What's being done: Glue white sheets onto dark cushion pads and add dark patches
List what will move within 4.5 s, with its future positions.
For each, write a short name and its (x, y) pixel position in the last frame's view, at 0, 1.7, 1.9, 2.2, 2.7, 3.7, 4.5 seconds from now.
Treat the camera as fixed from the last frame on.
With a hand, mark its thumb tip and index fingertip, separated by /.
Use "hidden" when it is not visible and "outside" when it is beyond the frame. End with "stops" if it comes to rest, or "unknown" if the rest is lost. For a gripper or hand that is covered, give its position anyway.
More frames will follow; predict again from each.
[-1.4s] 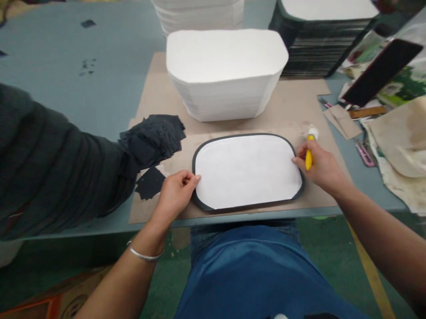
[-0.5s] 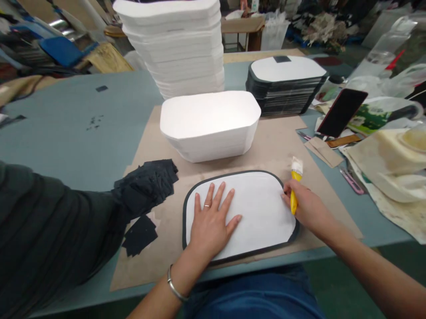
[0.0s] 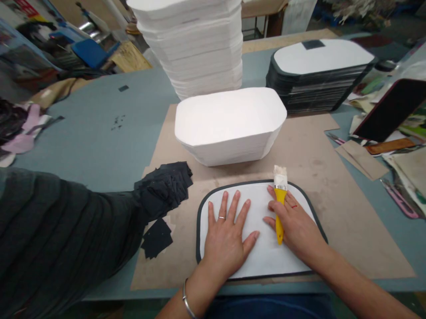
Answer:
yellow-handled glue brush: (280, 202) hidden (255, 238) (252, 241) (279, 193) (241, 245) (199, 252)
small dark square patch: hidden (140, 249) (120, 264) (195, 290) (245, 216) (235, 220) (235, 220)
left hand: (258, 232)/(251, 202) (148, 253)/(156, 255) (155, 258)/(162, 260) (215, 261)/(217, 254) (242, 213)/(239, 194) (157, 265)/(160, 280) outside

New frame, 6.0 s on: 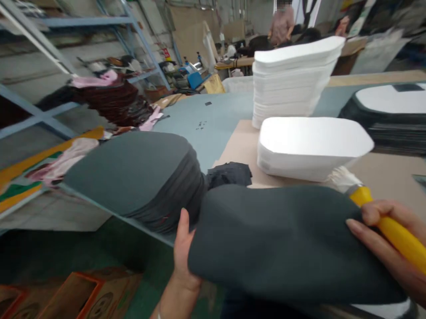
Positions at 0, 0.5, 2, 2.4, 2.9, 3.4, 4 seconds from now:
yellow-handled glue brush: (376, 215) outside hidden (328, 108) (278, 101) (299, 93) (392, 99)
dark oval cushion pad: (293, 244) (325, 243) (327, 213) stops
left hand: (198, 212)/(225, 213) (271, 224)/(264, 228) (258, 207)/(254, 196) (330, 169)/(326, 152) (330, 166)/(322, 155) (332, 168)/(325, 154) (328, 166)/(327, 156)
right hand: (357, 233)/(370, 232) (406, 269)/(414, 267) unknown

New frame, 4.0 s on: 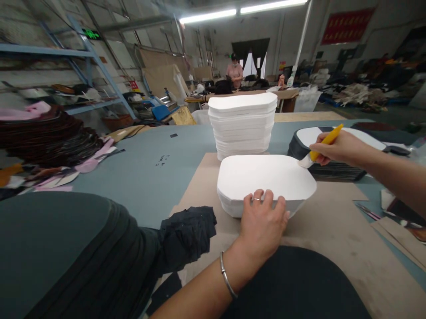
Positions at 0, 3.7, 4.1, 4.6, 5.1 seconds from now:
yellow-handled glue brush: (321, 147) outside outside (399, 313) (397, 312)
white oval sheet: (266, 177) (295, 178) outside outside outside
right hand: (309, 148)/(314, 153) (409, 228)/(414, 212) (390, 311)/(400, 305) outside outside

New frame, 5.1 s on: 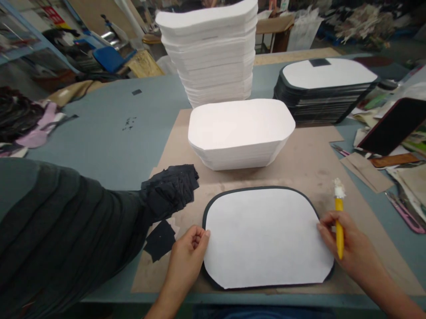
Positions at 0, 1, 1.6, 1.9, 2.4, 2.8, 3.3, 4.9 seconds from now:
yellow-handled glue brush: (339, 218) (342, 215) (344, 213) (344, 215) (338, 215) (339, 217) (278, 208) (271, 245)
left hand: (211, 231)/(206, 243) (214, 233)/(208, 240) (212, 232)/(208, 242) (212, 231)/(208, 241) (210, 230)/(204, 239) (269, 236)/(265, 207) (268, 236)/(260, 204) (153, 257)/(160, 259)
right hand: (319, 227)/(323, 225) (320, 223)/(326, 217) (321, 225)/(332, 219) (322, 226)/(332, 221) (320, 230)/(327, 224) (317, 229)/(320, 222) (266, 220)/(265, 217) (251, 255)/(251, 246)

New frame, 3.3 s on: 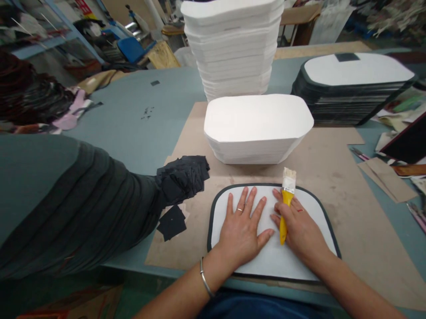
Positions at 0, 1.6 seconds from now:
yellow-handled glue brush: (286, 205) (277, 237)
left hand: (274, 231)/(267, 199) (165, 236)/(171, 238)
right hand: (272, 215)/(272, 212) (258, 244)/(257, 236)

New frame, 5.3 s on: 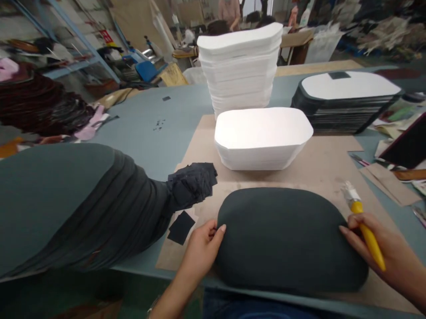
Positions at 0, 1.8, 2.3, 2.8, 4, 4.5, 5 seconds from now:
yellow-handled glue brush: (362, 225) outside outside (360, 96) (244, 81) (310, 80) (315, 118)
dark oval cushion pad: (290, 238) (278, 229) stops
right hand: (345, 235)/(351, 230) outside unknown

